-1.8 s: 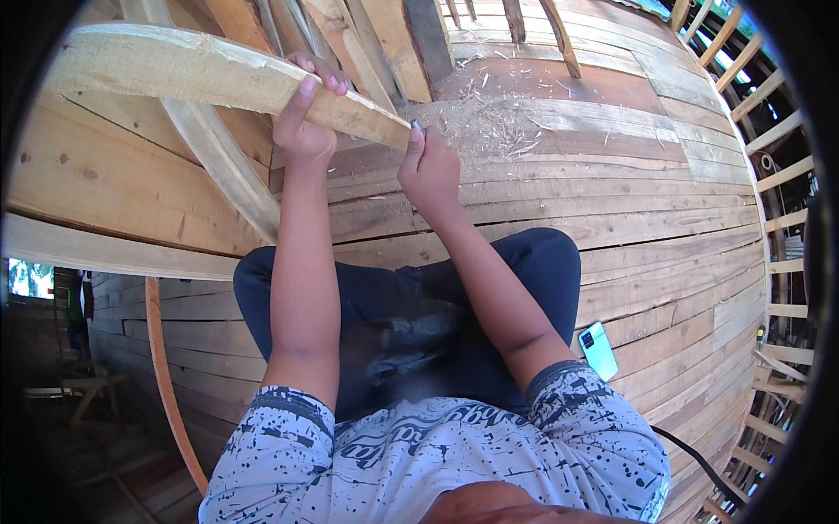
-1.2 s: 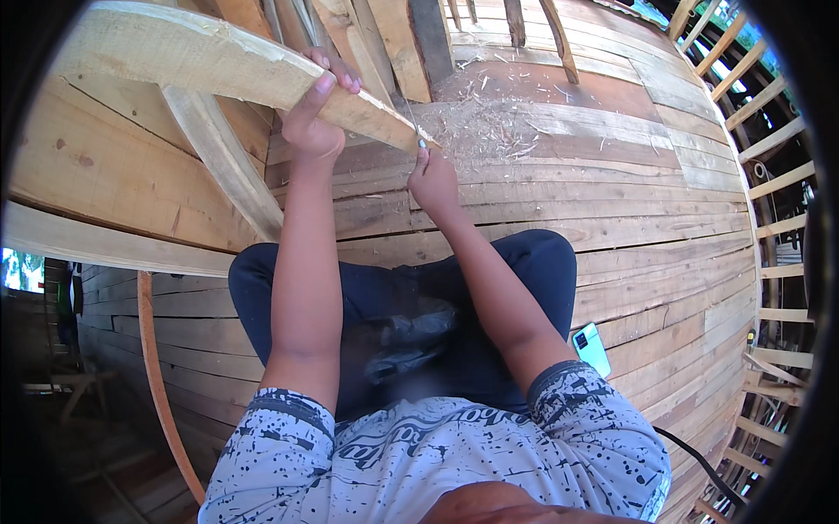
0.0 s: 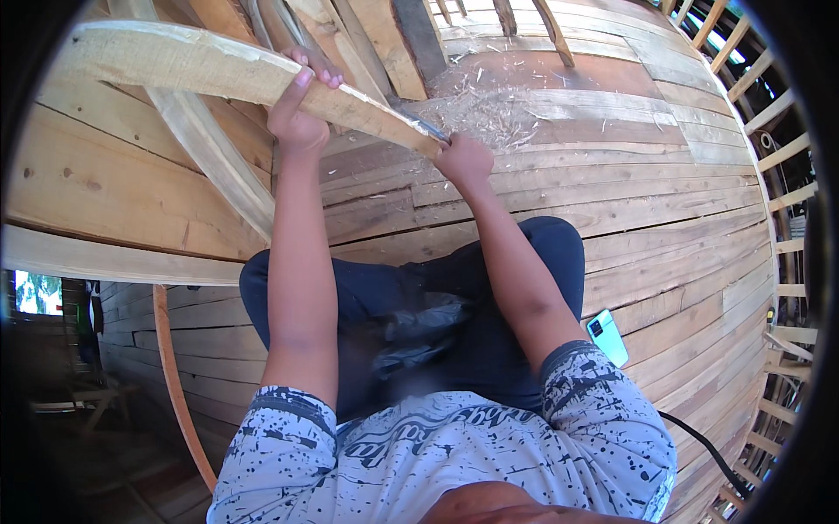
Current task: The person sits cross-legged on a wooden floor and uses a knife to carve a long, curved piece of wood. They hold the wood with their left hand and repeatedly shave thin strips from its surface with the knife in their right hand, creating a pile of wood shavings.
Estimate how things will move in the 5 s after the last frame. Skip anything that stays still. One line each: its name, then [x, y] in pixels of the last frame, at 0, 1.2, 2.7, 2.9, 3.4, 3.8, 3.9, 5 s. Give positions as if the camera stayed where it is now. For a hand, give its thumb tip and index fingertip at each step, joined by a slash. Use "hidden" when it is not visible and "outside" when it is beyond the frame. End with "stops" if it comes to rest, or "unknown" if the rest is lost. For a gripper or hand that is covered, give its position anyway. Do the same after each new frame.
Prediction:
long curved wooden piece: [249, 75] [266, 66] [240, 98] [214, 112] [230, 100] [244, 70] [237, 70] [284, 82]
carving knife: [430, 131] [412, 118] [446, 115] [394, 139] [375, 135] [375, 129] [387, 132] [417, 145]
left hand: [304, 73]/[304, 61] [302, 67]/[306, 52] [273, 83]/[270, 82] [260, 90]/[234, 96] [272, 84]/[239, 77] [274, 55]/[233, 56] [269, 56]/[235, 56] [264, 50]/[225, 62]
right hand: [443, 141]/[452, 145] [416, 121]/[425, 152] [438, 123]/[442, 120] [398, 148]/[401, 149] [385, 141]/[388, 164] [393, 134]/[391, 153] [400, 138]/[397, 156] [410, 142]/[410, 162]

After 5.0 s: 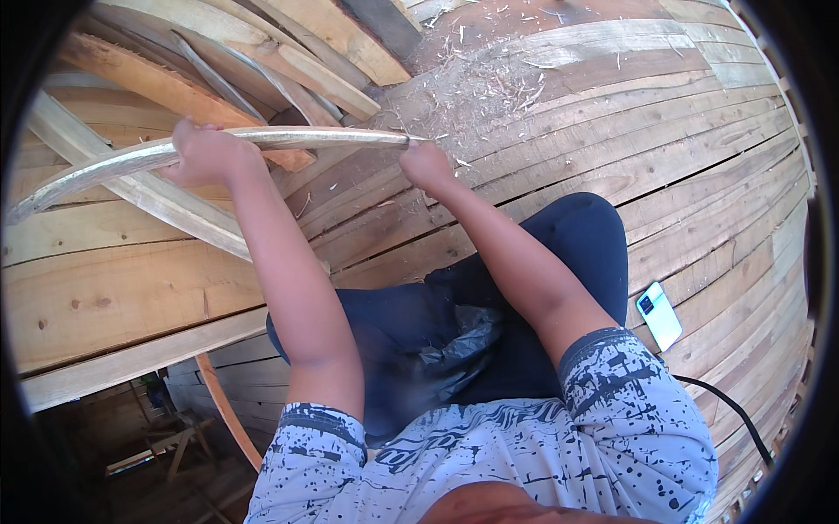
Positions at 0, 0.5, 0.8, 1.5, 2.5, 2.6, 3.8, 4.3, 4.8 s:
long curved wooden piece: [229, 138] [234, 139] [226, 137] [236, 100] [182, 95] [184, 86] [237, 77] [222, 108] [200, 93]
carving knife: [408, 140] [355, 136] [345, 135] [361, 124] [374, 124] [355, 109] [405, 122] [385, 126] [407, 135]
left hand: [190, 120]/[163, 145] [191, 132]/[167, 148] [195, 131]/[179, 141] [208, 71]/[187, 82] [202, 71]/[182, 88] [208, 64]/[183, 79] [228, 52]/[203, 54] [212, 85]/[188, 90] [205, 87]/[191, 91]
right hand: [398, 141]/[407, 160] [375, 140]/[383, 159] [355, 144]/[366, 159] [381, 131]/[388, 151] [382, 132]/[387, 151] [374, 127]/[379, 143] [410, 129]/[414, 151] [391, 136]/[396, 157] [406, 137]/[411, 156]

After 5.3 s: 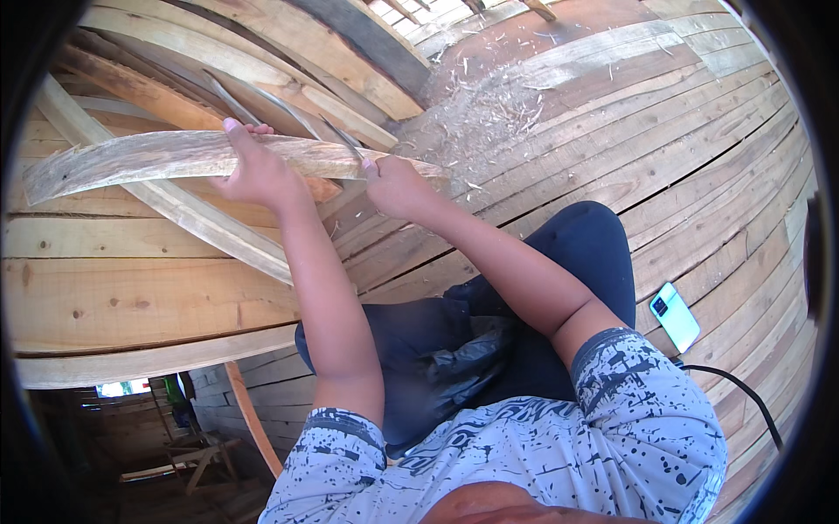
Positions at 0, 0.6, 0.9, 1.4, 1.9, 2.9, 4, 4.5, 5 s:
long curved wooden piece: [223, 153] [211, 193] [210, 210] [226, 253] [234, 245] [236, 247] [230, 246] [225, 247] [231, 260]
carving knife: [355, 153] [388, 169] [421, 171] [358, 194] [401, 187] [368, 183] [405, 181] [410, 183] [416, 179]
left hand: [233, 119]/[212, 135] [232, 161]/[230, 157] [247, 182]/[250, 167] [247, 227]/[243, 226] [271, 218]/[262, 207] [248, 233]/[244, 222] [244, 226]/[240, 221] [239, 232]/[237, 223] [253, 258]/[249, 243]
right hand: [373, 159]/[384, 182] [394, 172]/[407, 189] [423, 177]/[432, 196] [372, 199]/[392, 217] [412, 181]/[421, 197] [393, 183]/[405, 197] [417, 183]/[425, 195] [410, 184]/[422, 195] [426, 178]/[434, 189]

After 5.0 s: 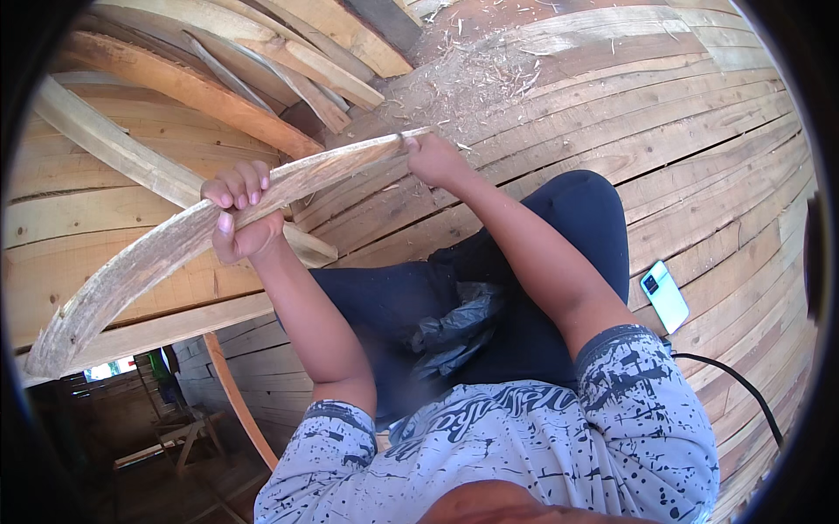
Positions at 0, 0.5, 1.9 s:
long curved wooden piece: [203, 225] [203, 201] [200, 181]
left hand: [227, 221]/[223, 205] [229, 208]/[226, 189] [216, 181]/[210, 159]

